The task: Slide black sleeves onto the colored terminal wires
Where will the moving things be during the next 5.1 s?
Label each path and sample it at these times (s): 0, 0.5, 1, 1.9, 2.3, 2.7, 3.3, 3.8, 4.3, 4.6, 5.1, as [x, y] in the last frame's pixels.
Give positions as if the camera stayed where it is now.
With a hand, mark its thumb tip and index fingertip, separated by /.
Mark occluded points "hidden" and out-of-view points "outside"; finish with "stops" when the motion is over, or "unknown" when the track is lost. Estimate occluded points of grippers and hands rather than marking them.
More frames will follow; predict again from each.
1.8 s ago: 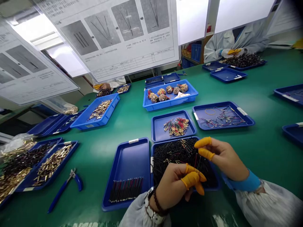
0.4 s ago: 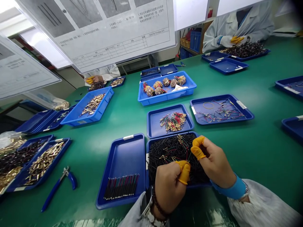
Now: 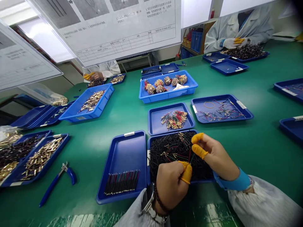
red and green terminal wire: [190, 156] [188, 153] [186, 151] [182, 147] [187, 150] [184, 149] stops
left hand: [188, 169]/[186, 183] [187, 165]/[188, 173] [182, 160]/[185, 159] [182, 159]/[185, 167] [184, 160]/[186, 172] [184, 161]/[185, 170] [183, 160]/[185, 166] [183, 160]/[185, 167] [183, 160]/[185, 170] stops
right hand: [194, 145]/[196, 144] [210, 149]/[211, 149] [201, 168]/[201, 171] [193, 140]/[191, 138] [197, 139]/[196, 135] [196, 140]/[195, 137] [196, 140]/[195, 137] stops

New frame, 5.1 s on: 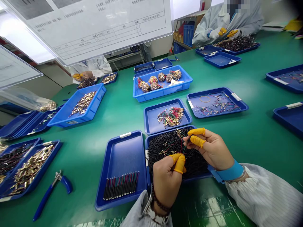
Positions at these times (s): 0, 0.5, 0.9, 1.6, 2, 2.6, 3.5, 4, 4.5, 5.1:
red and green terminal wire: [182, 147] [181, 149] [181, 146] [187, 150] [187, 150] [184, 153] [184, 159] [181, 158] [185, 158] hidden
black sleeve: [188, 140] [185, 143] [187, 138] [190, 139] [190, 140] [187, 149] [187, 152] [182, 152] [186, 150] hidden
left hand: [182, 158]/[186, 168] [181, 158]/[184, 167] [180, 156]/[184, 163] [185, 161]/[185, 172] [185, 161]/[186, 172] [184, 160]/[186, 168] [189, 165]/[185, 180] [183, 163]/[181, 178] [187, 167]/[183, 183] [152, 188]/[152, 199]
right hand: [192, 138]/[190, 134] [189, 142]/[187, 138] [189, 140]/[187, 135] [192, 138]/[192, 134] [192, 140]/[190, 135] [185, 152]/[187, 152] [186, 158]/[183, 156] [183, 157]/[180, 157] [185, 158]/[181, 159] [190, 154]/[186, 150]

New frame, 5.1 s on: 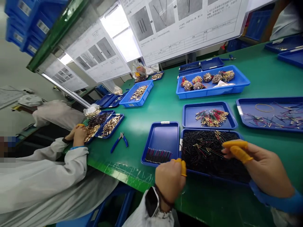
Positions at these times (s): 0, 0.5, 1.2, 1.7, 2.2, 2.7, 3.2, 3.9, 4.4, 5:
red and green terminal wire: hidden hidden hidden [200, 144] [215, 143] [215, 146] [216, 147] [220, 147] [228, 149] [222, 150]
left hand: [183, 163]/[181, 171] [171, 156]/[166, 142] [182, 148]/[182, 141] [193, 142]/[194, 142] [213, 146]/[215, 143] [215, 150]/[215, 138] [211, 148]/[208, 133] [220, 150]/[222, 155] [228, 156]/[230, 165] [220, 158]/[217, 173]
right hand: [229, 150]/[224, 147] [236, 153]/[229, 152] [234, 149]/[228, 150] [233, 147]/[228, 148] [219, 149]/[216, 146] [220, 151]/[215, 147] [230, 143]/[229, 138] [223, 146]/[222, 147] [236, 143]/[233, 141] [253, 138]/[254, 137]

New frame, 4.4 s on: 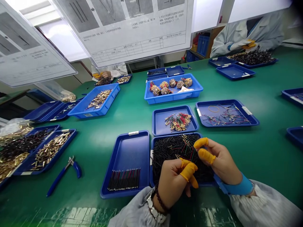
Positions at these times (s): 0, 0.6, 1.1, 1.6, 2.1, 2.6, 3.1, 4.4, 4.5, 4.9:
red and green terminal wire: [194, 157] [190, 158] [194, 167] [193, 163] [180, 152] [180, 151] [180, 151] [184, 153] [183, 152] [184, 154]
black sleeve: hidden hidden hidden hidden hidden hidden hidden [195, 148] [194, 147] [198, 140]
left hand: [195, 166]/[198, 173] [189, 168]/[188, 186] [192, 177]/[184, 189] [189, 173]/[182, 186] [178, 162]/[174, 177] [177, 163]/[173, 177] [177, 162]/[173, 176] [181, 163]/[177, 178] stops
right hand: [199, 150]/[197, 147] [211, 141]/[211, 140] [201, 155]/[201, 156] [193, 159]/[197, 161] [197, 175]/[192, 175] [193, 180]/[191, 179] [196, 173]/[202, 174] [194, 151]/[191, 148] [193, 150]/[190, 147] [197, 144]/[196, 140]

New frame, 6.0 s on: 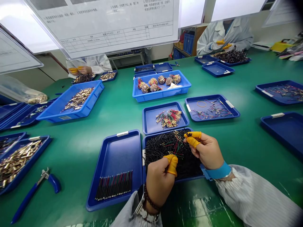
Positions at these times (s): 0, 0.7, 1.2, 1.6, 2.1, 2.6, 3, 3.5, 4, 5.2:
red and green terminal wire: [177, 149] [178, 149] [179, 152] [180, 154] [181, 155] [181, 156] [181, 156] [178, 153] [178, 153] [179, 160]
black sleeve: [188, 136] [185, 139] [189, 138] [188, 138] [183, 145] [183, 145] [182, 146] [181, 144] [180, 146] [179, 154]
left hand: [174, 160]/[173, 175] [175, 161]/[175, 177] [177, 161]/[177, 176] [177, 162]/[176, 177] [177, 164]/[174, 179] [177, 164]/[172, 179] [177, 163]/[173, 179] [176, 163]/[174, 178] [176, 161]/[175, 178] [182, 166]/[178, 176]
right hand: [188, 138]/[187, 136] [185, 142]/[184, 141] [191, 137]/[188, 136] [191, 138]/[187, 136] [186, 144]/[181, 141] [185, 143]/[181, 141] [184, 144]/[181, 142] [180, 148]/[176, 143] [182, 150]/[180, 146] [179, 158]/[177, 157]

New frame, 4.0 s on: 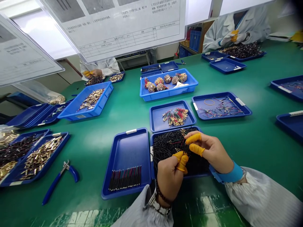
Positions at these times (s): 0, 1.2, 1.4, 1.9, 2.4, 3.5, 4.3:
red and green terminal wire: [185, 149] [186, 156] [188, 157] [184, 159] [184, 157] [139, 177] hidden
black sleeve: [187, 143] [186, 150] [189, 151] [185, 155] [185, 152] [144, 171] hidden
left hand: [183, 157]/[182, 173] [189, 162]/[185, 172] [188, 162]/[186, 173] [186, 162]/[182, 177] [181, 164]/[180, 180] [139, 179]/[137, 177] [138, 172]/[134, 155]
right hand: [189, 146]/[186, 142] [187, 153]/[184, 153] [189, 152]/[186, 149] [185, 157]/[184, 157] [186, 153]/[182, 154] [191, 154]/[186, 152] [193, 149]/[193, 149]

